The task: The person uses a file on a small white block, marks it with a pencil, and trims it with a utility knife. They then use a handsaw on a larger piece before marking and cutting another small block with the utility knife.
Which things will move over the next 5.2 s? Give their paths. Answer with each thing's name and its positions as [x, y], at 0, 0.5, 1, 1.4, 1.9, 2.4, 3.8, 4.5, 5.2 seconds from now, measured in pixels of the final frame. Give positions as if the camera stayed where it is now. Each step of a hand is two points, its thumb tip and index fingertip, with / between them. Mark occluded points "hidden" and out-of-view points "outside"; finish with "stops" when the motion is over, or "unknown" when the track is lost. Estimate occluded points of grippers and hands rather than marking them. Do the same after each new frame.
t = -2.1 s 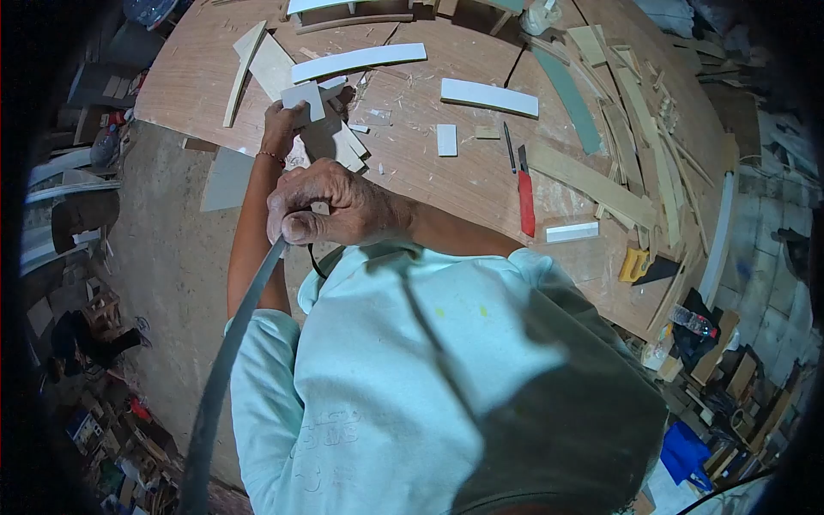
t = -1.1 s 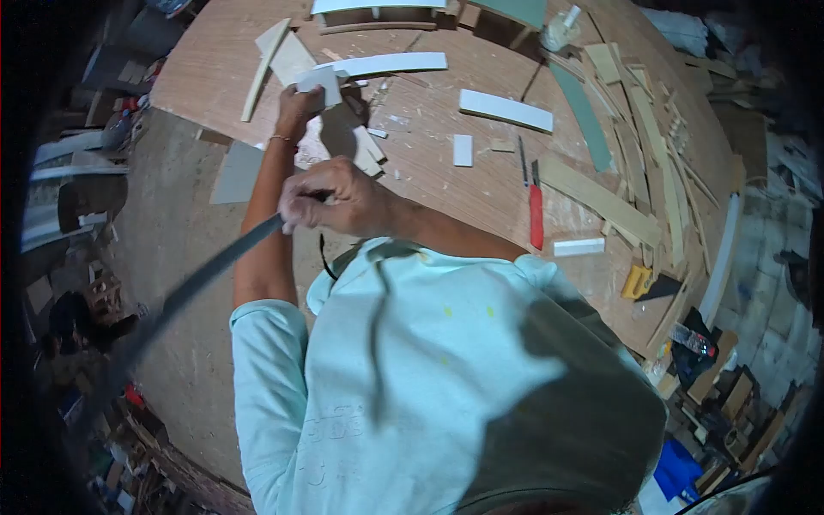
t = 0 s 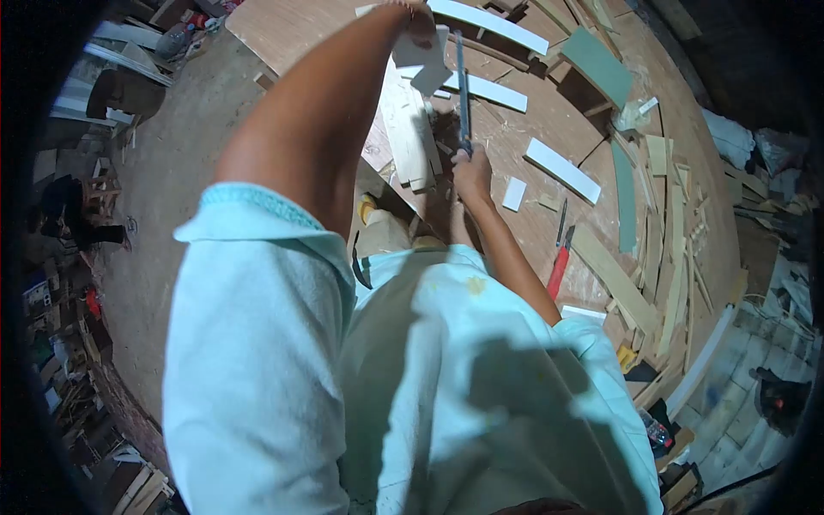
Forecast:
thin handsaw with black wrapped handle: [463, 97] [492, 72] [461, 71] [513, 76] [507, 82] [510, 86] [507, 118] stops
larger square white block: [420, 54] [423, 107] [413, 99] [422, 88] [409, 77] stops
small narrow white block: [451, 101] [451, 101] [451, 101] [451, 101] [451, 101] [467, 117] [580, 219] [427, 169] [422, 164]
red utility knife: [560, 265] [560, 265] [560, 265] [560, 265] [560, 265] [560, 265] [559, 245] [451, 184] [446, 176]
left hand: [412, 53]/[412, 43] [425, 109]/[429, 101] [409, 99]/[413, 87] [415, 80]/[416, 75] [449, 92]/[455, 81] [462, 112]/[453, 112] [550, 188]/[553, 195] [405, 152]/[414, 161] [406, 161]/[401, 149]
right hand: [459, 152]/[464, 145] [447, 139]/[468, 105] [447, 115]/[457, 102] [483, 117]/[487, 113] [463, 128]/[480, 120] [474, 134]/[484, 129] [552, 259]/[562, 257] [436, 178]/[440, 180] [430, 172]/[432, 174]

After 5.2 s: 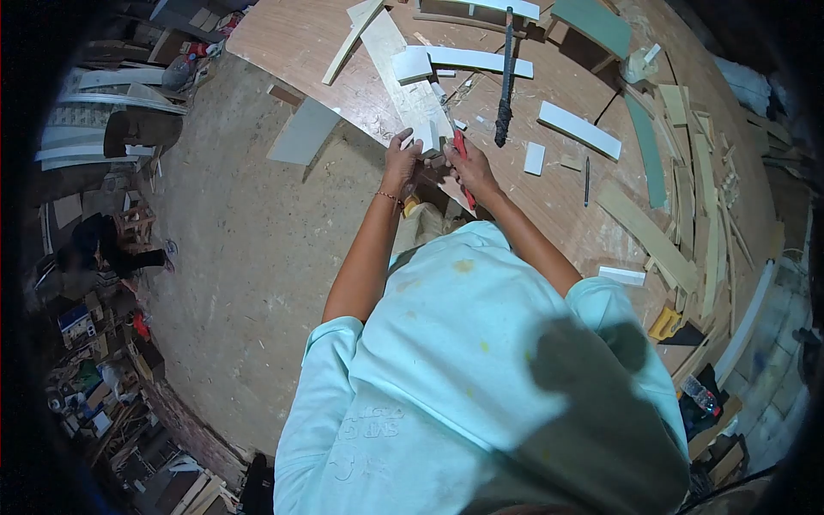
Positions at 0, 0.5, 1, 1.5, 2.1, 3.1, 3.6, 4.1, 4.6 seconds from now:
left hand: [421, 140]/[415, 130] [419, 129]/[423, 131] [429, 125]/[423, 131] [426, 123]/[420, 129] stops
right hand: [445, 147]/[448, 149] [448, 163]/[462, 162] [455, 152]/[464, 156] [454, 153]/[461, 157] [452, 148]/[460, 152] [452, 148]/[459, 152] [452, 155]/[462, 157] [454, 156]/[464, 160] [458, 159]/[459, 158]

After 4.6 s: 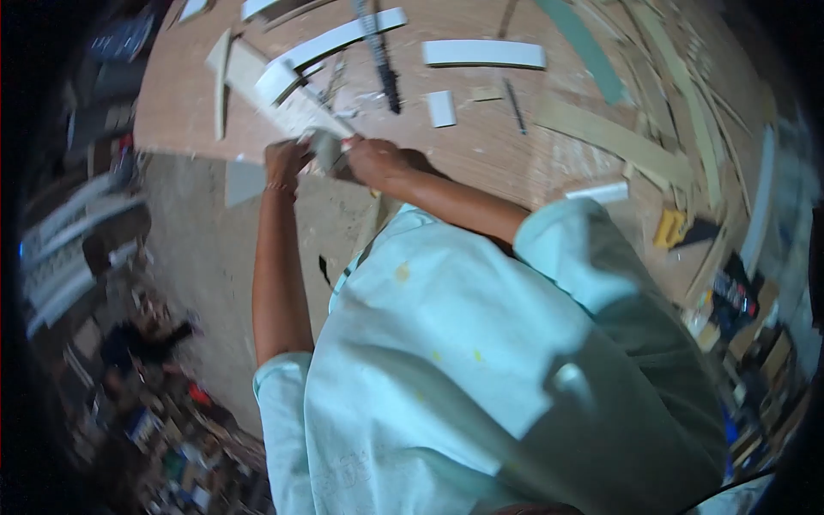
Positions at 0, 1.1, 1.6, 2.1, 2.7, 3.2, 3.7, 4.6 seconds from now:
small narrow white block: [310, 138] [312, 150] [316, 139] [319, 135] [330, 130] stops
red utility knife: [349, 140] [354, 151] [330, 137] [334, 128] [334, 136] [327, 142] stops
left hand: [305, 134]/[306, 147] [302, 166]/[301, 156] [316, 150]/[320, 151] [317, 143]/[320, 151] [310, 133]/[317, 142] stops
right hand: [355, 153]/[360, 149] [340, 153]/[357, 164] [320, 157]/[331, 143] [325, 146]/[332, 130] [335, 152]/[351, 140] [329, 158]/[346, 147] stops

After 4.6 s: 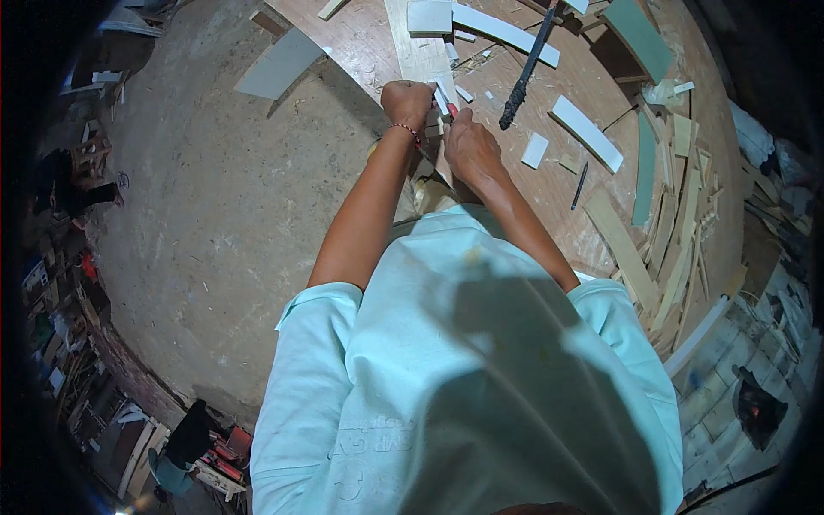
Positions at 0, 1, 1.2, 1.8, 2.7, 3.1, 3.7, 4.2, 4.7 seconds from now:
small narrow white block: [440, 100] [439, 98] [441, 98] [443, 98] [443, 96] [449, 81] [438, 90] stops
red utility knife: [452, 111] [456, 116] [458, 116] [454, 112] [458, 114] [494, 113] [591, 191] [580, 174] [570, 171]
left hand: [433, 85]/[429, 95] [437, 93]/[433, 99] [435, 92]/[433, 98] [435, 82]/[433, 95] [435, 84]/[432, 90] [472, 87]/[459, 74] [571, 167]/[575, 162] [561, 169]/[560, 152] [549, 155]/[541, 124]
right hand: [446, 126]/[462, 126] [449, 132]/[465, 130] [449, 131]/[466, 131] [448, 124]/[465, 127] [450, 127]/[467, 126] [485, 128]/[497, 130] [583, 199]/[593, 200] [574, 184]/[583, 182] [560, 180]/[569, 181]

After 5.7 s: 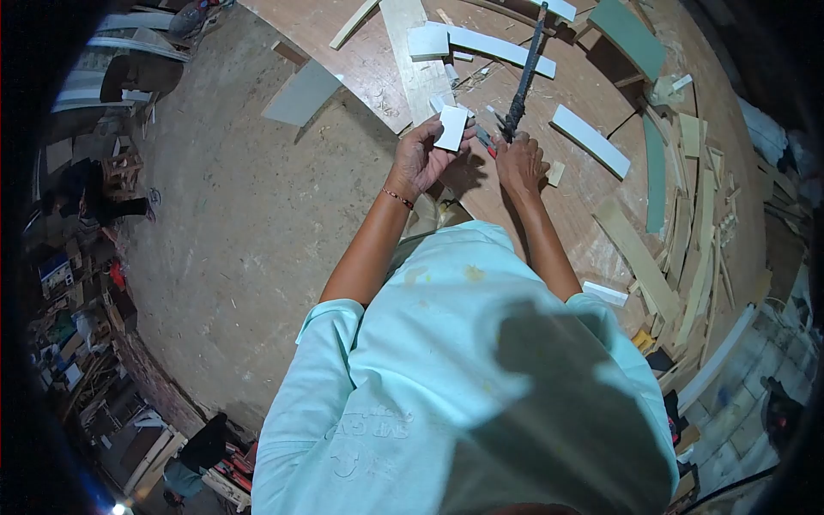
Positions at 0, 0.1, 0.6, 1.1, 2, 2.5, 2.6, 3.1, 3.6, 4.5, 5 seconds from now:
small rectangular white block: [451, 127] [448, 127] [431, 129] [436, 133] [426, 125] [433, 118] stops
dark pencil: [500, 121] [505, 119] [468, 108] [465, 113] [477, 116] [467, 116] [467, 116] [466, 116] [464, 118] [464, 118] [459, 110]
left hand: [440, 123]/[460, 112] [437, 121]/[454, 112] [419, 125]/[434, 114] [426, 128]/[435, 122] [426, 126]/[428, 133] [432, 118]/[432, 124] stops
right hand: [499, 142]/[521, 144] [501, 133]/[521, 133] [476, 117]/[478, 121] [460, 122]/[462, 111] [467, 119]/[473, 127] [459, 118]/[463, 126] [458, 120]/[463, 126] [460, 119]/[463, 121] [458, 122]/[461, 123] [458, 123]/[462, 127] [470, 117]/[469, 112]

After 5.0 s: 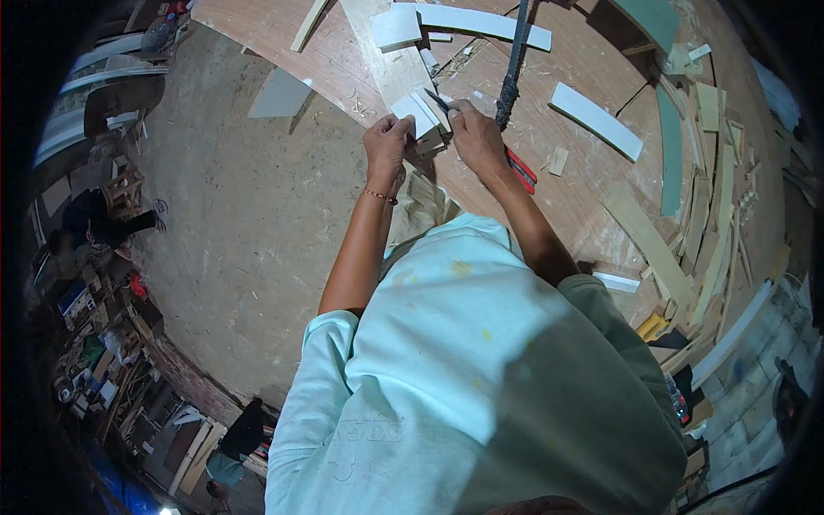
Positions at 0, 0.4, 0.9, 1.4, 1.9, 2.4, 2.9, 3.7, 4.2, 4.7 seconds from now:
dark pencil: [440, 103] [442, 104] [445, 105] [438, 110] [435, 109] [437, 111] [438, 111] [441, 108] [457, 106] [446, 110]
right hand: [453, 112]/[453, 104] [447, 111]/[442, 99] [441, 105]/[438, 96] [435, 110]/[433, 98] [433, 112]/[429, 99] [434, 114]/[430, 103] [435, 113]/[432, 102] [438, 110]/[436, 98] [448, 109]/[444, 95] [430, 129]/[437, 101]

